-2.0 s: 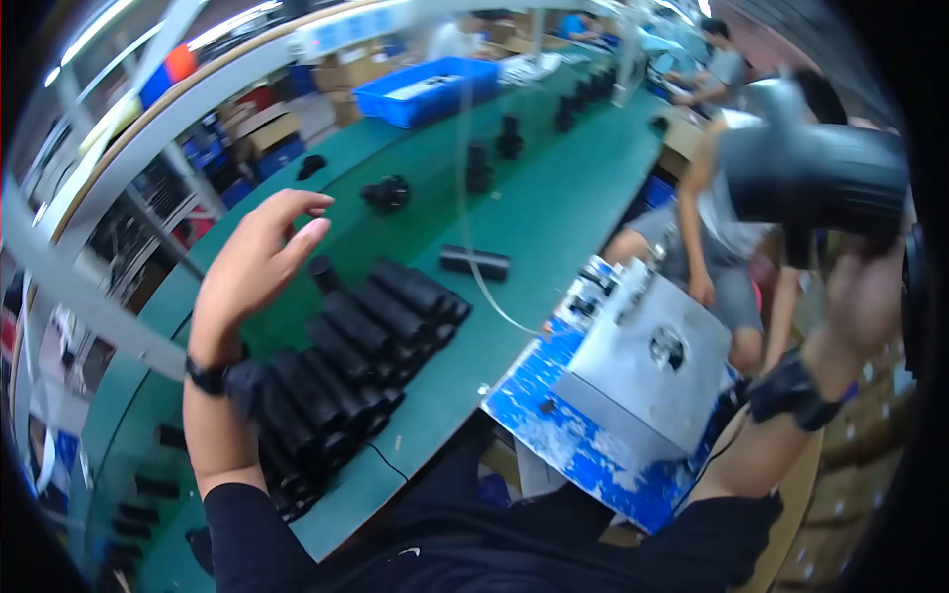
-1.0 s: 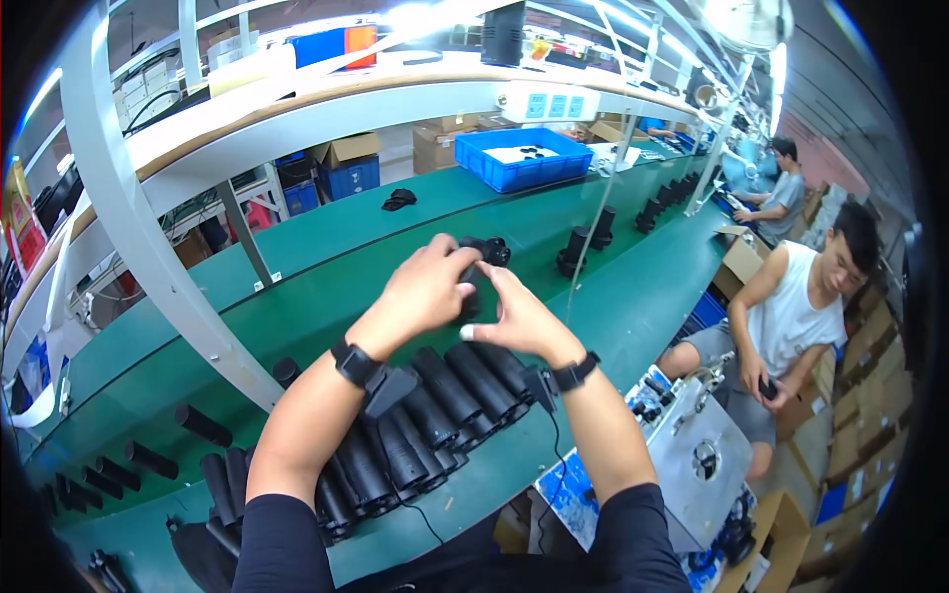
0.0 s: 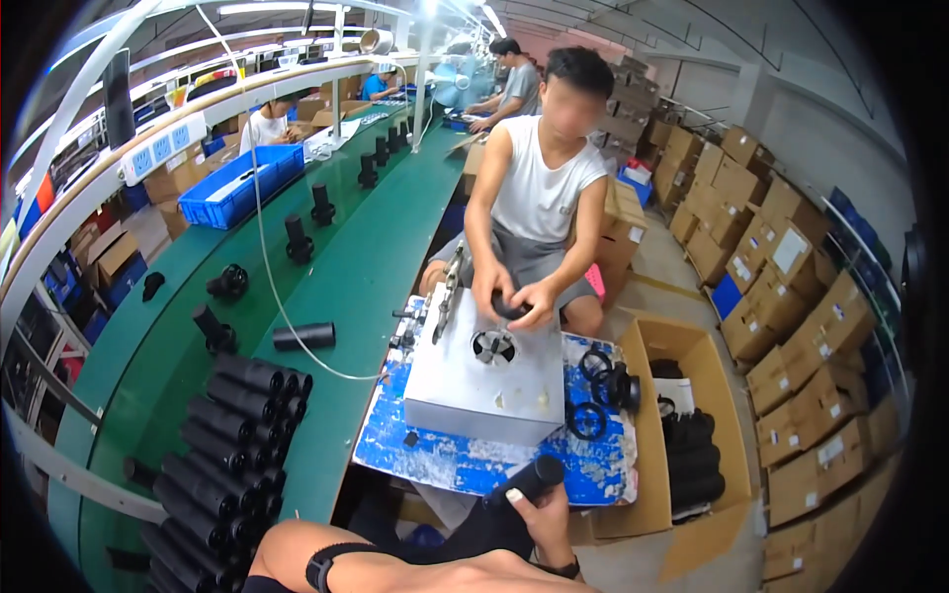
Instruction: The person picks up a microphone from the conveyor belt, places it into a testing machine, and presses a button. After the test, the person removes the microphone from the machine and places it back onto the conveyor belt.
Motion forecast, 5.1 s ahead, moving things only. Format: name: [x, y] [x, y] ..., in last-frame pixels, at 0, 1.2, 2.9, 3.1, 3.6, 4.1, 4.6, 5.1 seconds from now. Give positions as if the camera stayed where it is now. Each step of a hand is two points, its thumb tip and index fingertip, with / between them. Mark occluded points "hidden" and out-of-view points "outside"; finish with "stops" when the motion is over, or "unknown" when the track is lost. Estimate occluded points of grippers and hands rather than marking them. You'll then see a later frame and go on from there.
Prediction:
black cylindrical microphone body: [526, 483] [509, 481] [505, 477] [523, 425] [516, 318] [511, 322] stops
left hand: outside outside/[501, 584] [417, 506]/[427, 497] [423, 508]/[439, 494] [381, 466]/[390, 448] [381, 466]/[390, 451] [392, 468]/[400, 453] unknown
right hand: [511, 492]/[535, 467] [499, 490]/[517, 463] [506, 478]/[523, 454] [530, 424]/[542, 403] [512, 315]/[537, 300] [500, 324]/[527, 304] [493, 333]/[523, 308] [496, 333]/[513, 305]

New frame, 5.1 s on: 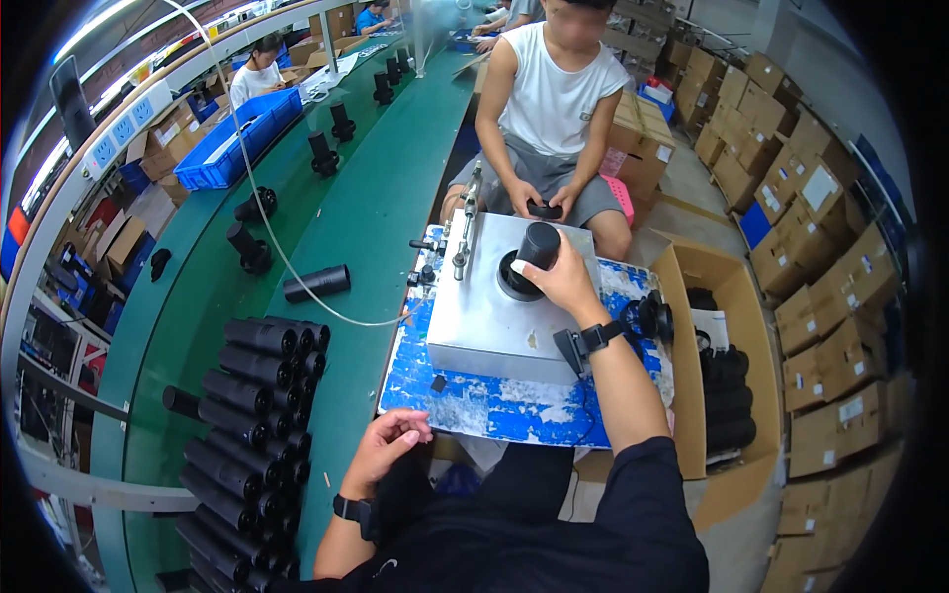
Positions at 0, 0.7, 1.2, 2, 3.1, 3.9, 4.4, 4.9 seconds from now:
black cylindrical microphone body: [532, 256] [529, 252] [536, 256] [531, 256] [529, 259] [597, 188] [203, 263] [234, 279]
black cylindrical microphone body: [181, 400] [181, 400] [181, 400] [181, 400] [181, 400] [181, 400] [180, 366] [172, 367]
right hand: [523, 266]/[541, 234] [525, 260]/[545, 224] [526, 265]/[544, 231] [518, 268]/[538, 238] [519, 277]/[538, 248] [596, 178]/[595, 169] [189, 261]/[197, 222] [230, 291]/[220, 262]

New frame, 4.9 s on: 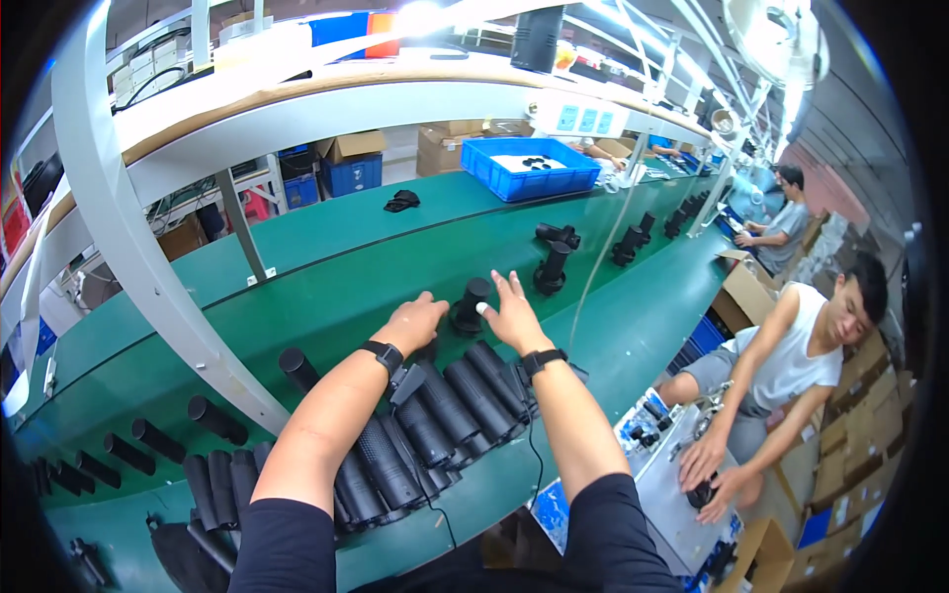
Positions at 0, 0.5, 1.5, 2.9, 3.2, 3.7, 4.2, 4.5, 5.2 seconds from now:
black cylindrical microphone body: [426, 344] [701, 453] [578, 577] [716, 467] [720, 466] [743, 488] [730, 477] stops
left hand: [432, 330]/[443, 318] [652, 406]/[685, 379] [517, 551]/[525, 537] [693, 504]/[693, 491] [685, 500]/[698, 485] [577, 494]/[579, 493] [558, 509]/[559, 507] [545, 514]/[546, 512] [547, 512]/[547, 510]
right hand: [484, 308]/[498, 279] [619, 406]/[664, 371] [586, 579]/[581, 567] [716, 464]/[731, 445] [711, 457]/[740, 441] [733, 476]/[749, 475] [706, 467]/[731, 464] [702, 470]/[727, 465] [703, 480]/[717, 464]

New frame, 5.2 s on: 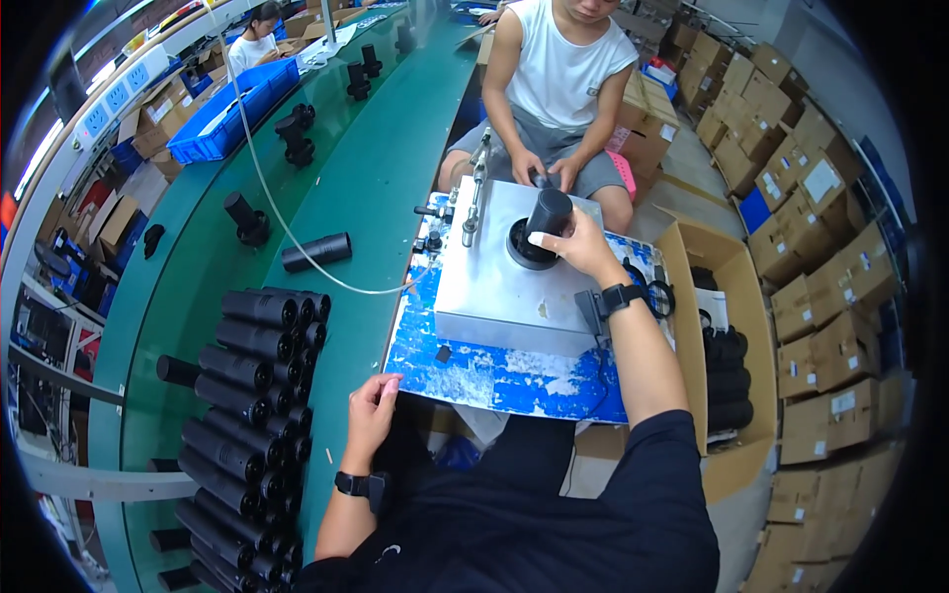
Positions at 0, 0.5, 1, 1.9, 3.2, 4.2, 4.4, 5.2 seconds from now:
black cylindrical microphone body: [544, 221] [539, 227] [541, 228] [441, 73] [223, 255] stops
black cylindrical microphone body: [178, 371] [178, 371] [178, 371] [178, 371] [399, 275] [555, 387] [554, 390] [576, 221]
left hand: [397, 382]/[401, 379] [416, 261]/[418, 257] [433, 219]/[429, 212] [172, 291]/[164, 279] [368, 279]/[366, 236] [384, 394]/[390, 393] [383, 395]/[390, 395] [371, 393]/[378, 392]
right hand: [534, 240]/[546, 214] [535, 244]/[548, 219] [530, 233]/[551, 213] [446, 52]/outside [412, 241]/[409, 231] [572, 380]/[550, 374] [577, 382]/[549, 379] [576, 221]/[588, 211]

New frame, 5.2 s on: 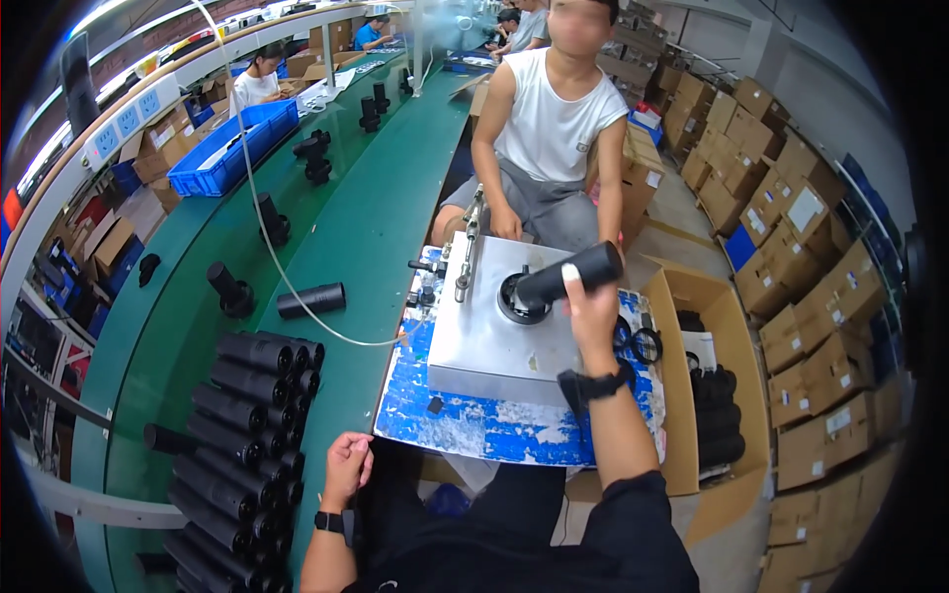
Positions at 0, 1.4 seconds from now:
black cylindrical microphone body: [568, 277] [530, 276]
right hand: [568, 277]/[579, 266] [520, 291]/[540, 272]

